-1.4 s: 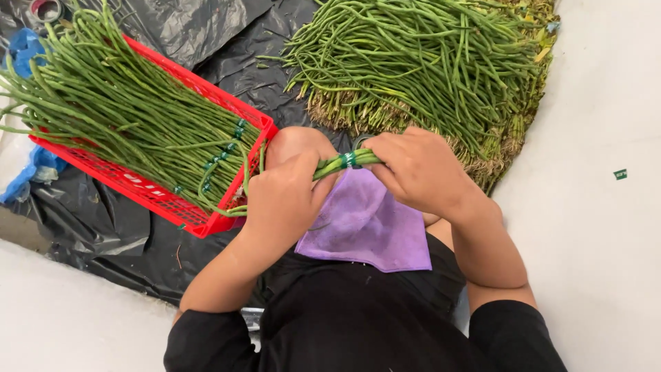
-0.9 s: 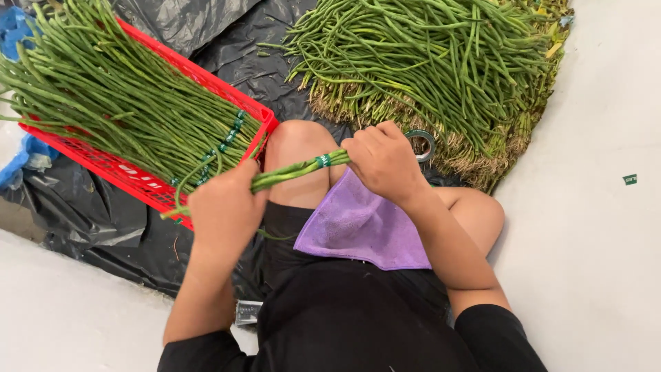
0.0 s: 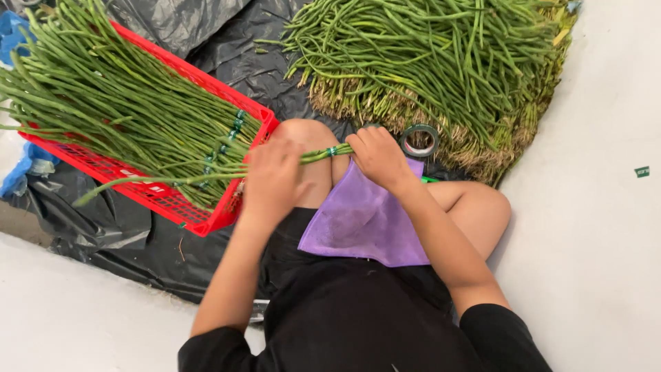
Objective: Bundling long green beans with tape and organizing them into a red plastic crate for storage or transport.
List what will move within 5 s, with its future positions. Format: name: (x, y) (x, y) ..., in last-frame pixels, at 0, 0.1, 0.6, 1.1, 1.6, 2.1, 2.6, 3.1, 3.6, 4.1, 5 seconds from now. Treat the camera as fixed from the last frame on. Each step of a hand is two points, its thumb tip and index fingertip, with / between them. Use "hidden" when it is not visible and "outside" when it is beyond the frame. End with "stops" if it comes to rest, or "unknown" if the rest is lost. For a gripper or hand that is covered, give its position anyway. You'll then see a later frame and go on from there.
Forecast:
taped bundle of long green beans: (258, 167) (265, 164) (273, 162) (272, 162) (271, 162) (278, 158) stops
green tape roll: hidden hidden hidden (381, 153) (397, 144) (440, 162) (418, 167) (418, 169) (420, 166) (409, 171) (408, 180)
left hand: (309, 183)/(295, 147) (334, 176)/(323, 147) (338, 164)/(334, 151) (337, 167)/(339, 150) (361, 162)/(369, 147) (424, 177)/(434, 152) (423, 187)/(428, 148) (420, 192)/(428, 149) (421, 181)/(426, 150) (399, 166)/(409, 143) (395, 165)/(400, 146)
right hand: (344, 149)/(352, 140) (344, 154)/(352, 146) (362, 165)/(377, 133) (388, 154)/(395, 149) (394, 149)/(407, 146) (453, 154)/(454, 146) (426, 152)/(426, 145) (425, 153)/(424, 146) (430, 154)/(429, 148) (419, 156)/(411, 147) (429, 152)/(418, 157)

